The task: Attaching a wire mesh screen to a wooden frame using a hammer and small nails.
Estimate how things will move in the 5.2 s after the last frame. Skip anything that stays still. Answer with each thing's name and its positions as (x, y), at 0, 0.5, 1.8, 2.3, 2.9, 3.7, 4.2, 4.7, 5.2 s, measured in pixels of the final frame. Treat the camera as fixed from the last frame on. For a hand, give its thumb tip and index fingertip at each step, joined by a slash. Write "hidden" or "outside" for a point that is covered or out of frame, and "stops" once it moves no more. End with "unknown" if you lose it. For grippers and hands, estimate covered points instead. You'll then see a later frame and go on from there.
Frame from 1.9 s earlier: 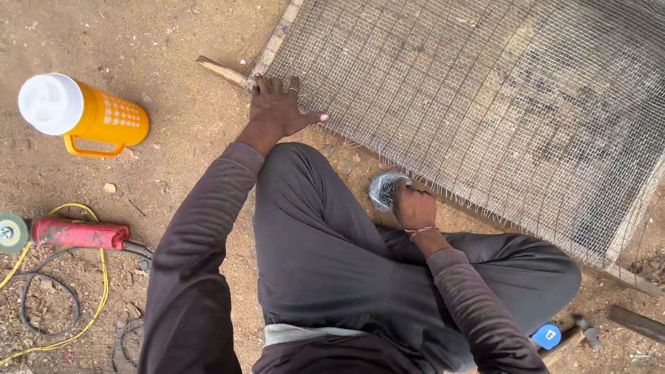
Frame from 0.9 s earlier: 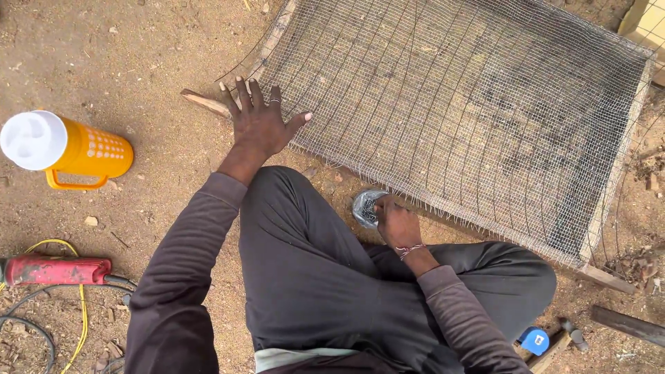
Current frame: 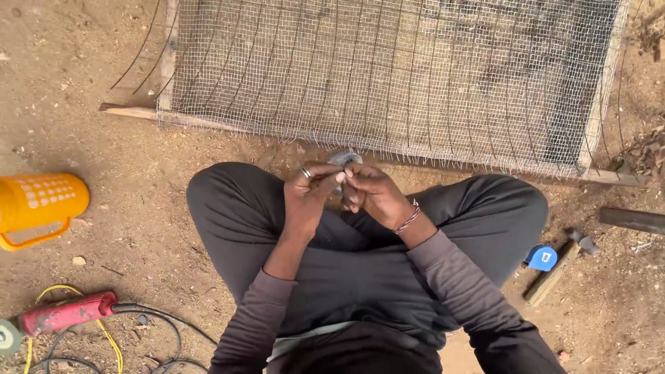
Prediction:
ball-peen hammer with wooden handle: (560, 266) (560, 266) hidden hidden (274, 71) (291, 96) stops
small metal nail: (344, 172) hidden (335, 182) (53, 87) hidden hidden hidden hidden hidden
left hand: (339, 177)/(339, 169) (340, 191)/(336, 189) (331, 186)/(329, 181) (66, 97)/(53, 92) (138, 85)/(123, 70) (165, 92)/(155, 80) (156, 75)/(153, 67) (169, 88)/(164, 79) (174, 93)/(166, 79)
right hand: (351, 171)/(345, 181) (469, 230)/(465, 224) unknown

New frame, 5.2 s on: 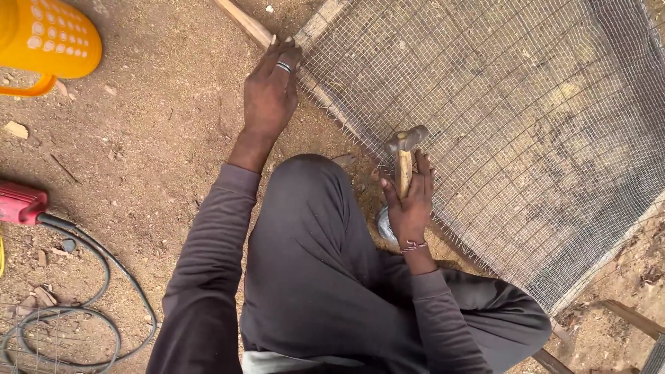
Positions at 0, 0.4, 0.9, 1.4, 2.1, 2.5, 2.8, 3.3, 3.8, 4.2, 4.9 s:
ball-peen hammer with wooden handle: (404, 171) (403, 172) (402, 173) (401, 172) (400, 172) (399, 171) (408, 171) (377, 159) (338, 90) (335, 92) (342, 97)
left hand: (290, 65)/(298, 50) (290, 63)/(299, 46) (286, 57)/(291, 56) (285, 56)/(291, 54) (292, 60)/(295, 63) (292, 62)/(299, 61) (294, 62)/(298, 61) (290, 64)/(298, 63) (295, 60)/(302, 61) (289, 61)/(296, 64) (289, 61)/(297, 64)
right hand: (380, 180)/(402, 171) (379, 181)/(401, 175) (380, 181)/(401, 177) (380, 182)/(400, 179) (379, 183)/(400, 174) (381, 182)/(401, 175) (384, 185)/(403, 176) (362, 172)/(373, 153) (337, 129)/(345, 122) (331, 127)/(342, 122) (340, 132)/(353, 126)

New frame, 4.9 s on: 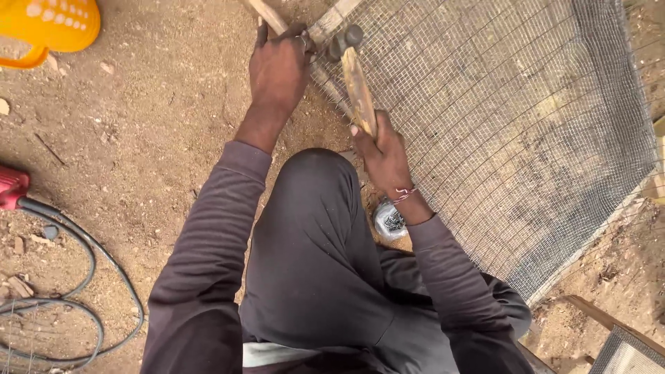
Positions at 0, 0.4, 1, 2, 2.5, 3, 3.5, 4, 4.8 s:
ball-peen hammer with wooden handle: (359, 93) (382, 104) (383, 107) (387, 72) (382, 72) (392, 67) (383, 68) (371, 78) (368, 103)
left hand: (305, 52)/(312, 56) (305, 56)/(310, 53) (344, 81)/(297, 23) (345, 88)/(298, 24) (343, 84)/(297, 21) (344, 83)/(294, 21) (342, 83)/(291, 20) (341, 83)/(294, 23) (340, 87)/(293, 28)
right hand: (355, 129)/(365, 124) (369, 139)/(376, 135) (369, 139)/(378, 133) (366, 115)/(370, 105) (363, 119)/(368, 107) (367, 111)/(369, 102) (360, 110)/(361, 103) (358, 112)/(362, 104) (352, 128)/(364, 120)

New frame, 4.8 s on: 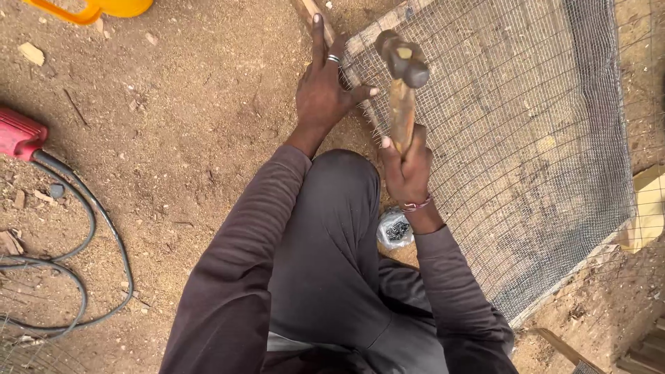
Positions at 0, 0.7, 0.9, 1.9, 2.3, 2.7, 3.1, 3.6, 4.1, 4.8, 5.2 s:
ball-peen hammer with wooden handle: (401, 112) (408, 95) (383, 102) (481, 333) (471, 331) (472, 332) (477, 331) (471, 325) (463, 317) (432, 215) (424, 179)
small metal nail: hidden hidden hidden hidden hidden hidden hidden (427, 126) (380, 131) (377, 137) (375, 135)
left hand: (372, 95)/(339, 33) (370, 95)/(337, 34) (369, 95)/(339, 34) (390, 250)/(389, 249) (375, 238)/(378, 233) (389, 241)/(398, 233) (412, 260)/(412, 252) (422, 130)/(432, 128) (378, 130)/(381, 127) (374, 136)/(374, 131) (374, 137)/(372, 130)
right hand: (382, 134)/(393, 128) (391, 128)/(398, 125) (384, 128)/(392, 122) (464, 349)/(455, 345) (458, 348)/(451, 344) (457, 346)/(451, 342) (461, 345)/(454, 341) (456, 338)/(449, 336) (450, 333)/(444, 331) (414, 226)/(440, 228) (404, 198)/(430, 197)

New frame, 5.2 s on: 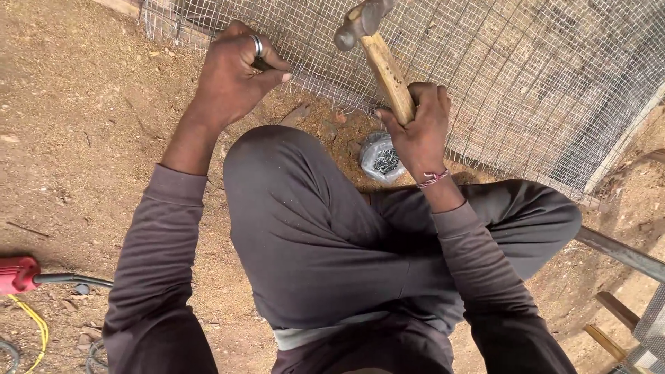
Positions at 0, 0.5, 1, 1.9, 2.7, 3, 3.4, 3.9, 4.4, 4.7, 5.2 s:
ball-peen hammer with wooden handle: (390, 78) (394, 77) (396, 78) (398, 77) (397, 70) (414, 75) (358, 114) (378, 121) (380, 113) (385, 120) (369, 114)
small metal nail: (290, 74) (303, 71) (306, 71) (308, 72) (311, 72) (312, 73) (305, 80) (304, 73) (302, 75) hidden hidden
left hand: (291, 76)/(282, 72) (304, 72)/(296, 73) (306, 70)/(302, 73) (305, 71)/(304, 75) (310, 71)/(306, 74) (311, 75)/(305, 30) (308, 77)/(292, 15) (304, 77)/(290, 12) (300, 76)/(274, 1) (284, 51)/outside (325, 14)/outside
right hand: (379, 115)/(407, 97) (380, 109)/(410, 97) (381, 115)/(406, 104) (381, 113)/(407, 101) (382, 111)/(407, 100) (388, 118)/(414, 107) (359, 159)/(380, 147) (375, 164)/(387, 148) (377, 159)/(389, 145) (378, 161)/(389, 150) (372, 147)/(381, 142)

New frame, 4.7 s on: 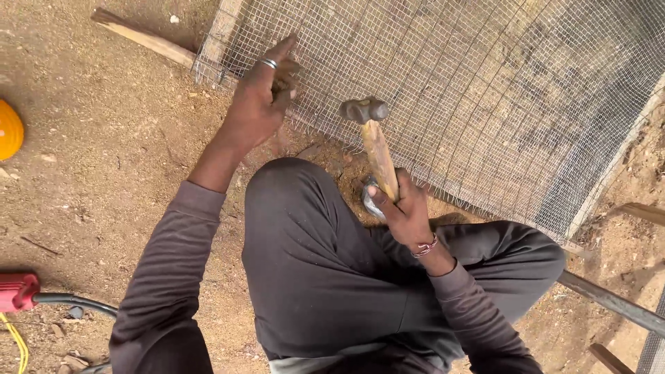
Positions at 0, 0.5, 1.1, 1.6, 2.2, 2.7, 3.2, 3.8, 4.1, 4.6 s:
ball-peen hammer with wooden handle: (379, 156) (367, 150) (390, 163) (403, 166) (382, 140) (359, 131) (384, 137) (353, 146) (375, 167) (438, 247)
left hand: (297, 94)/(291, 32) (332, 67)/(315, 14) (333, 67)/(316, 21) (331, 66)/(318, 20) (335, 61)/(316, 38) (331, 59)/(317, 13) stops
right hand: (373, 191)/(382, 182) (369, 178)/(376, 175) (382, 187)/(387, 180) (390, 193)/(390, 181) (372, 169)/(377, 166) (370, 155)/(372, 166) (380, 167)/(382, 168) (359, 172)/(376, 164) (362, 186)/(375, 175) (433, 272)/(433, 278)

